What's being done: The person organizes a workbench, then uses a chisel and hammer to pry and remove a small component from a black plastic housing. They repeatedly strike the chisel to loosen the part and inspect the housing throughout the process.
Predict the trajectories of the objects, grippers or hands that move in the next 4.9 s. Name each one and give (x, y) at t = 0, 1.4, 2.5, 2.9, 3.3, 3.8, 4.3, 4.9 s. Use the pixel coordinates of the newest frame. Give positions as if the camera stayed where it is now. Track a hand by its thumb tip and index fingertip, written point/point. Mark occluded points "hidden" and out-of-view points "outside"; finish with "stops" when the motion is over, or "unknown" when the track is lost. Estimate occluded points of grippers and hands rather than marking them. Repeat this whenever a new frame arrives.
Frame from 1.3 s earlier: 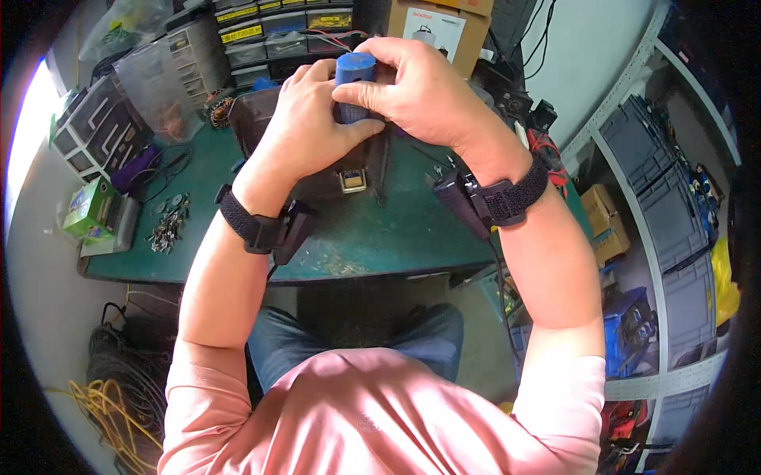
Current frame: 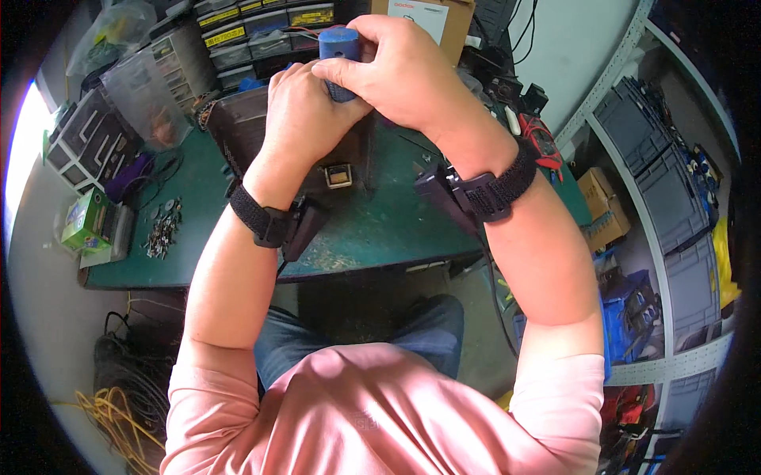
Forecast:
blue-handled chisel: (341, 83) (348, 87) (364, 88) (363, 85) (367, 87) (370, 89) (360, 91) (354, 88)
black rubber mallet: hidden (529, 79) hidden hidden hidden (650, 5) (472, 26) outside
left hand: (369, 98)/(339, 80) (376, 104)/(344, 82) (385, 104)/(354, 82) (381, 103)/(350, 83) (387, 105)/(357, 80) (386, 105)/(357, 79) (374, 108)/(347, 79) (370, 112)/(342, 77)
right hand: (318, 72)/(345, 50) (558, 136)/(555, 143) unknown

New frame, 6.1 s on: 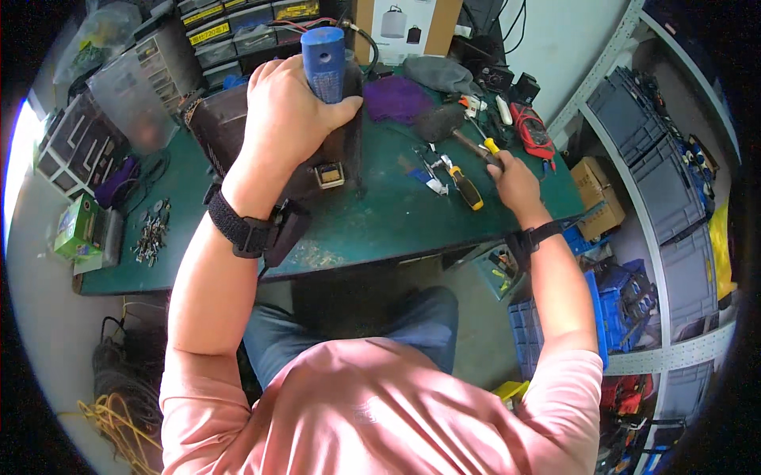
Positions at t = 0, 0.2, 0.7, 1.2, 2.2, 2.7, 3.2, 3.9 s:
blue-handled chisel: (327, 85) (326, 78) (183, 84) (125, 227) (163, 249) (113, 242) (121, 253) (91, 258)
black housing with small transformer: (283, 142) (284, 145) (303, 148) (306, 188) (301, 209) (193, 175) (189, 188) (263, 107)
left hand: (352, 102)/(331, 77) (359, 97)/(331, 82) (242, 96)/(245, 86) (162, 220)/(167, 204) (199, 249)/(195, 210) (135, 241)/(132, 225) (142, 254)/(137, 238) (113, 248)/(119, 236)
right hand: (491, 169)/(499, 158) (494, 164)/(500, 147) (338, 157)/(343, 114) (363, 169)/(365, 151) (370, 192)/(359, 177) (267, 149)/(273, 79) (251, 174)/(257, 178) (257, 63)/(259, 51)

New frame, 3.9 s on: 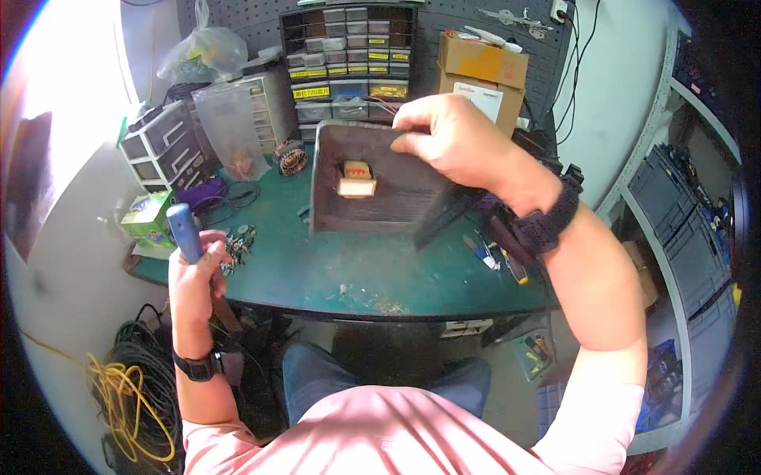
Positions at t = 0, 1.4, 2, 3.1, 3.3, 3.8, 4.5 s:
blue-handled chisel: (189, 243) (331, 146) (330, 139) (339, 156) (341, 156) (343, 155) (330, 143)
black housing with small transformer: (392, 178) (390, 211) (389, 207) (396, 218) (396, 219) (397, 217) (392, 214)
left hand: (218, 243)/(222, 237) (345, 170)/(328, 169) (345, 165)/(330, 165) (356, 177)/(331, 181) (357, 178)/(332, 181) (355, 175)/(335, 177) (355, 179)/(330, 156)
right hand: (395, 146)/(394, 136) (355, 230)/(350, 199) (359, 243)/(350, 209) (352, 215)/(360, 215) (353, 211)/(359, 211) (358, 224)/(359, 214) (333, 104)/(339, 106)

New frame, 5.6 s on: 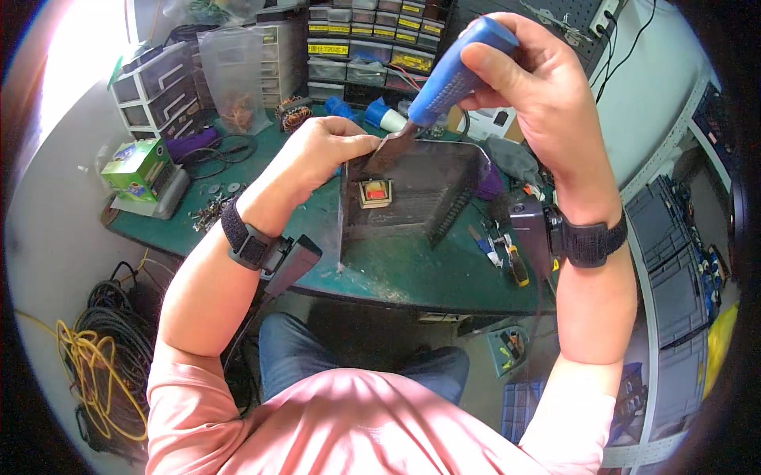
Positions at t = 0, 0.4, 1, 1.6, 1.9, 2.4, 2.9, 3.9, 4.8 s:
blue-handled chisel: (434, 97) (403, 88) (425, 110) (427, 80) (394, 78) (385, 80) (386, 67) (391, 65) (348, 79)
black rubber mallet: (529, 240) (529, 240) (529, 240) (529, 240) (529, 240) (529, 241) (551, 221) (699, 95) (582, 155)
left hand: (372, 142)/(367, 147) (367, 143)/(370, 150) (403, 161)/(400, 136) (461, 100)/(436, 109) (444, 68)/(420, 91) (434, 61)/(403, 88) (442, 63)/(411, 96) (446, 66)/(412, 95) (391, 53)/(365, 86)
right hand: (466, 42)/(456, 35) (401, 23)/(406, 33) (419, 59)/(414, 44) (473, 62)/(454, 57) (554, 171)/(558, 169) (541, 268)/(546, 257) (564, 247)/(574, 241) (668, 24)/(654, 45) (594, 198)/(593, 191)

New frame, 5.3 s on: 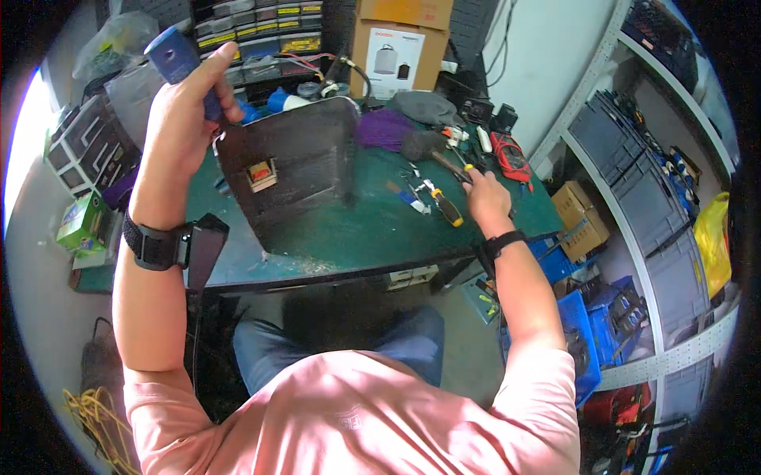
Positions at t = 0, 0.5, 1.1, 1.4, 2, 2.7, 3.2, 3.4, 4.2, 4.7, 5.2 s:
blue-handled chisel: (202, 95) (207, 99) (223, 101) (259, 73) (248, 78) (247, 126) (283, 114) (242, 81) (239, 170) (241, 82) (232, 131)
black rubber mallet: (448, 165) (425, 177) stops
black housing with small transformer: (293, 164) (293, 164) (293, 164) (296, 161) (280, 161) (274, 163) (282, 160) (284, 162) (279, 157) (282, 165) (279, 167)
left hand: (228, 51)/(220, 90) (237, 59)/(232, 95) (252, 168)/(208, 117) (279, 188)/(241, 141) (252, 205)/(225, 152) (233, 155)/(234, 128) (238, 154)/(238, 128) (237, 159)/(237, 129) (232, 148)/(233, 126) (235, 161)/(237, 130) (239, 158)/(243, 130)
right hand: (468, 186)/(473, 174) (384, 100)/(394, 77) (160, 32)/(188, 46) outside/(238, 15) outside/(228, 24) (233, 63)/(255, 87) (288, 52)/(304, 75) (198, 8)/(217, 29) (239, 163)/(250, 170) (197, 12)/(211, 31) (211, 79)/(221, 96)

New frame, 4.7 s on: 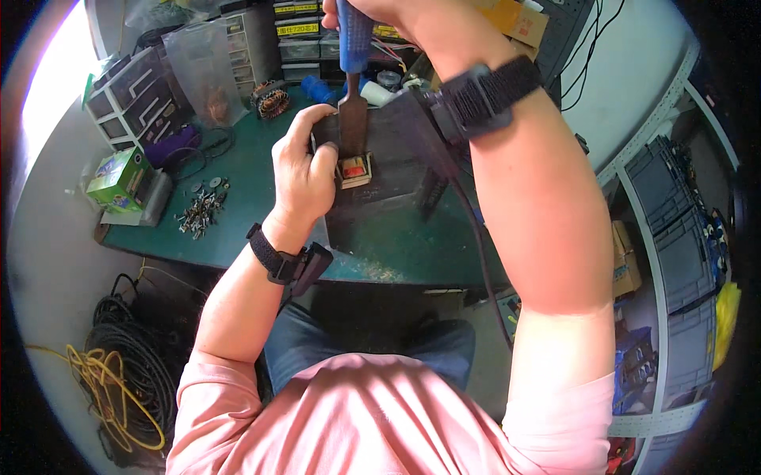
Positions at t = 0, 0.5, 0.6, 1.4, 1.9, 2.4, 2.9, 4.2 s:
blue-handled chisel: (354, 59) (373, 127) (407, 215) (352, 107) (359, 77) (346, 107) (375, 171) (399, 122)
black housing with small transformer: (385, 166) (381, 167) (380, 150) (378, 164) (386, 162) (380, 162) (385, 162) (381, 153)
left hand: (324, 147)/(329, 112) (328, 144)/(336, 113) (323, 128)/(329, 101) (326, 148)/(333, 115) (331, 150)/(336, 110) (330, 144)/(337, 110) (332, 143)/(339, 109) (326, 136)/(331, 101)
right hand: outside (353, 49)/(368, 76) (357, 156)/(368, 188) (333, 5)/(349, 44) outside/(348, 5) (320, 11)/(344, 41) (394, 125)/(412, 154) (421, 48)/(434, 78)

